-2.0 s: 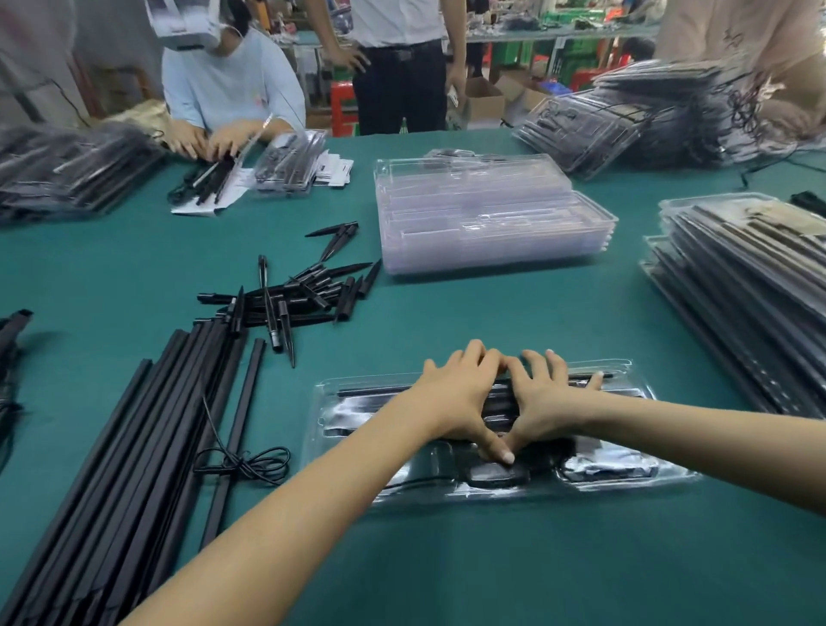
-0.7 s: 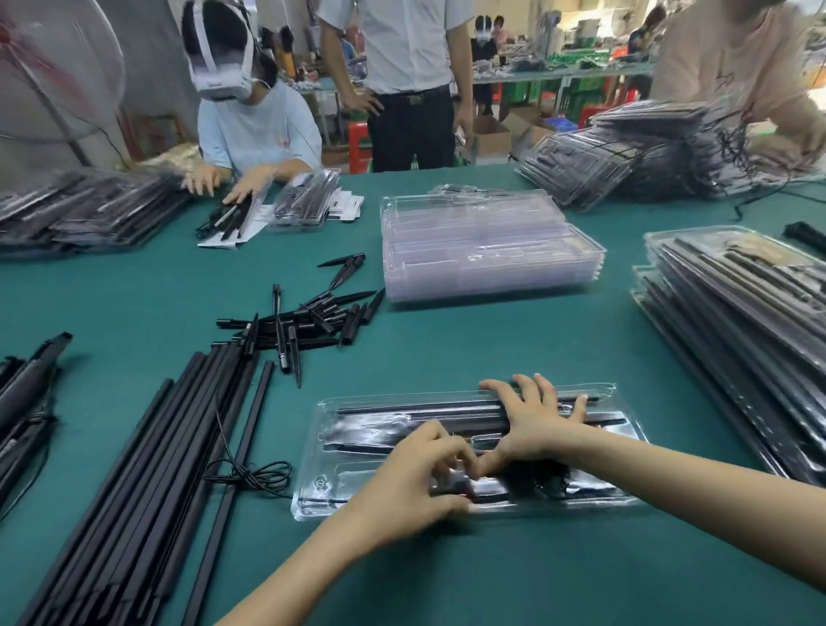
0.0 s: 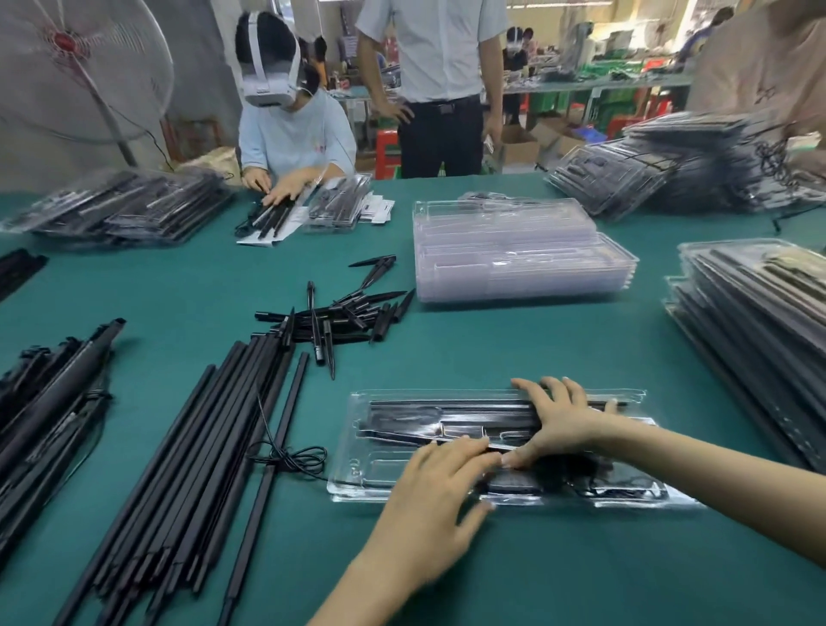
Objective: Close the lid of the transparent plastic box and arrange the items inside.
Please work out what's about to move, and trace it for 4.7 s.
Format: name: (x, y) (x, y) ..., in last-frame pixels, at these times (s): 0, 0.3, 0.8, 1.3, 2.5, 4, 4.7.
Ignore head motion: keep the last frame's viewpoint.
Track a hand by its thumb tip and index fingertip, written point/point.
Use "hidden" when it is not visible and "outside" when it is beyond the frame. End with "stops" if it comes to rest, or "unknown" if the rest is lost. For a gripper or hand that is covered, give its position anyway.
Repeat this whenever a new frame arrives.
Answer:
filled clear plastic clamshell box: (506, 447) (505, 446) (508, 447) (507, 447) (525, 451) (517, 448) (516, 444)
left hand: (497, 498)/(506, 448) (478, 453)/(489, 439) (436, 424)/(444, 382) (439, 430)/(463, 401) (346, 386)/(353, 363) (313, 487)/(327, 489) (317, 473)/(323, 475)
right hand: (495, 464)/(512, 379) (492, 464)/(512, 378) (492, 465)/(508, 377) (508, 450)/(494, 392) (348, 472)/(376, 378) (348, 466)/(367, 381) (350, 473)/(370, 383)

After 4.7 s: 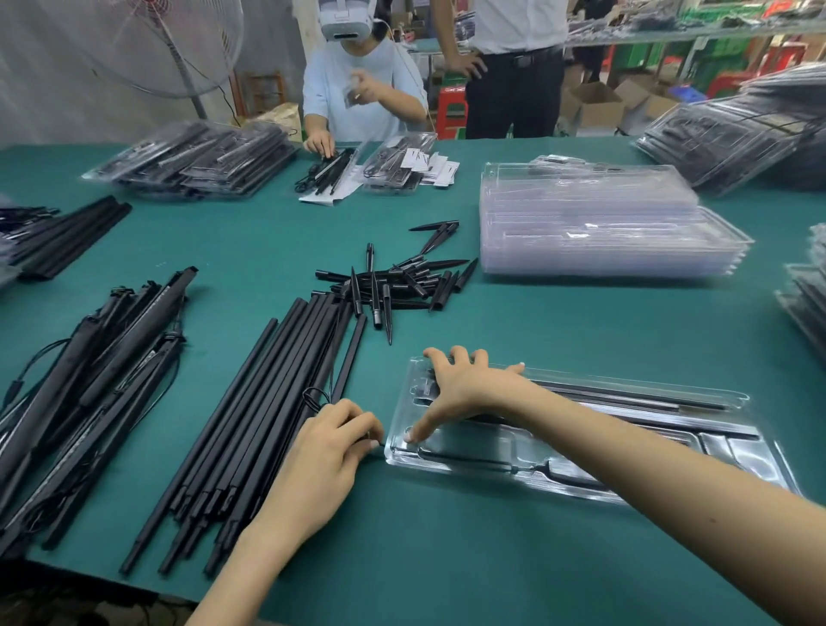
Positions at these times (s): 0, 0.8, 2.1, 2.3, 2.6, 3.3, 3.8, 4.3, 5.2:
filled clear plastic clamshell box: (587, 436) (584, 443) (570, 446) (571, 441) (569, 441) (600, 442) (582, 433) (581, 436) (600, 398)
left hand: (373, 437)/(379, 440) (426, 435)/(400, 401) (418, 438)/(386, 411) (421, 442)/(395, 417) (421, 442)/(397, 402) (521, 394)/(523, 343) (550, 440)/(559, 383) (455, 356)/(446, 333) (453, 344)/(447, 347)
right hand: (405, 441)/(428, 353) (411, 438)/(361, 342) (409, 440)/(363, 372) (413, 442)/(366, 371) (410, 441)/(370, 368) (663, 393)/(650, 349) (676, 445)/(656, 385) (773, 433)/(770, 405) (806, 432)/(806, 409)

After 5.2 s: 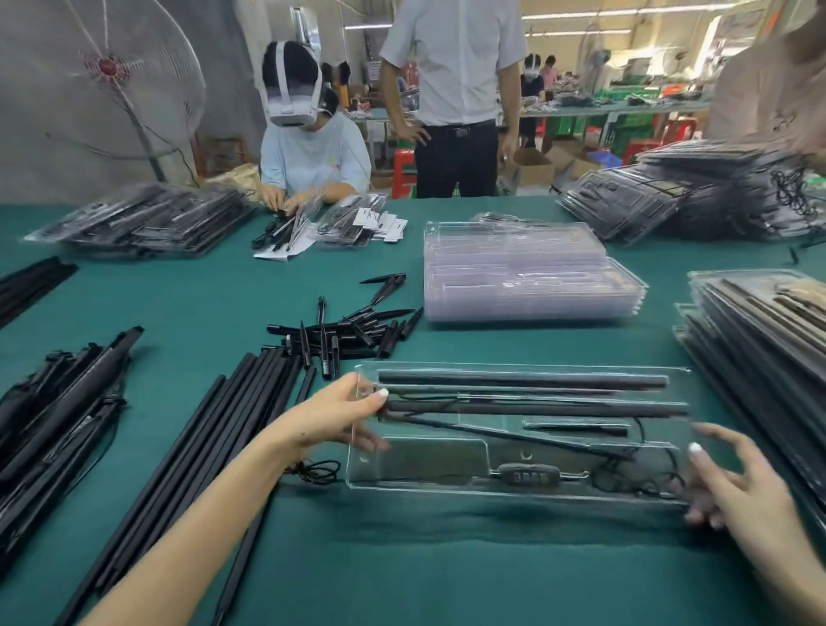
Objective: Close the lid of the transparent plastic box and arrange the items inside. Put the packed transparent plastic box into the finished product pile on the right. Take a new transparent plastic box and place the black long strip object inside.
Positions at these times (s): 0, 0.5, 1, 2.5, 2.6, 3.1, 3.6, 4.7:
filled clear plastic clamshell box: (519, 432) (534, 347) (608, 333) (777, 285) stops
left hand: (390, 391)/(386, 394) (440, 369)/(437, 358) (541, 367)/(587, 378) (556, 328)/(538, 294) (507, 321)/(492, 278) (471, 379)/(465, 298) (473, 372)/(462, 293) (492, 312)/(482, 280)
right hand: (689, 450)/(687, 429) (626, 366)/(572, 366) (682, 346)/(630, 311) (572, 285)/(558, 272) (527, 278)/(516, 265) (476, 287)/(476, 289) (483, 281)/(477, 291) (486, 265)/(496, 271)

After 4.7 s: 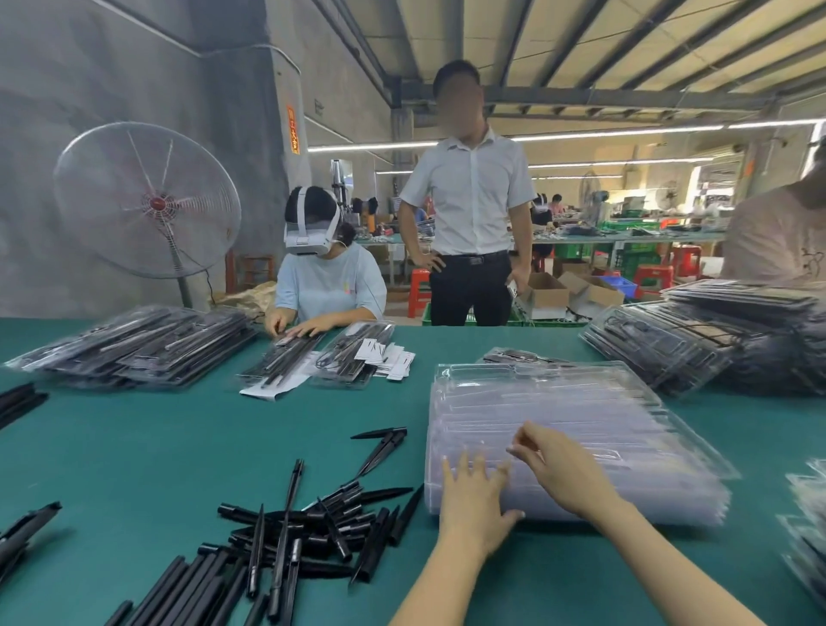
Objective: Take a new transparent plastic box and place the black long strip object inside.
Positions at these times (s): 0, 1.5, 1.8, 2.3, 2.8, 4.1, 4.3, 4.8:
empty clear plastic clamshell box: (568, 426) (575, 450) (607, 529) outside outside outside stops
left hand: (517, 507)/(502, 454) (484, 501)/(474, 502) (403, 540)/(435, 530) outside/(275, 624) outside outside outside outside
right hand: (508, 443)/(520, 452) (525, 486)/(515, 477) (521, 568)/(536, 549) outside outside outside outside outside

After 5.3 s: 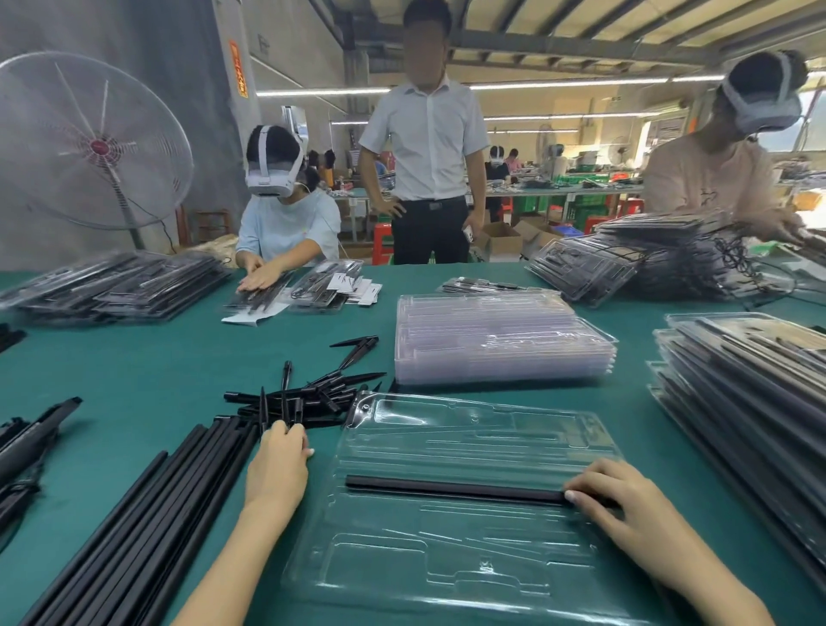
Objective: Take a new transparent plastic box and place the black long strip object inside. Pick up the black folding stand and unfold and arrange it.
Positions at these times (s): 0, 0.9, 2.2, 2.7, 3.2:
long black rod: (465, 489) (464, 493) (490, 481) stops
short black pointed spike: (297, 417) (547, 543) hidden (535, 519) (535, 519)
left hand: (306, 440)/(302, 443) (496, 603)/(521, 586) outside outside outside
right hand: (569, 501)/(565, 506) (571, 493)/(565, 501) (349, 517)/(356, 526) (209, 585)/(231, 588) (100, 578)/(103, 516)

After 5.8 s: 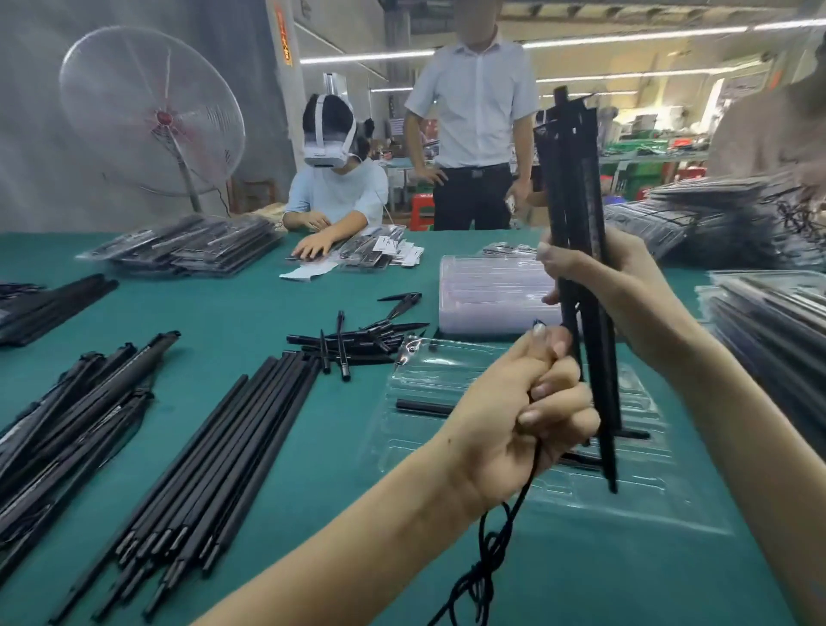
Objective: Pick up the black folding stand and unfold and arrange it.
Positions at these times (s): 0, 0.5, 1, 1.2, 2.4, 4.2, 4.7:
black folding stand with cable: (583, 271) (689, 253) (564, 262) (581, 250) (533, 343) (199, 582) hidden
left hand: (550, 322)/(560, 357) (582, 458)/(585, 477) (615, 538)/(621, 574) (456, 362)/(463, 386) (475, 346)/(483, 369) unknown
right hand: (540, 253)/(541, 264) (749, 131)/(759, 175) (502, 223)/(514, 251) (533, 199)/(539, 221) (499, 307)/(472, 323) (107, 616)/(46, 610) unknown

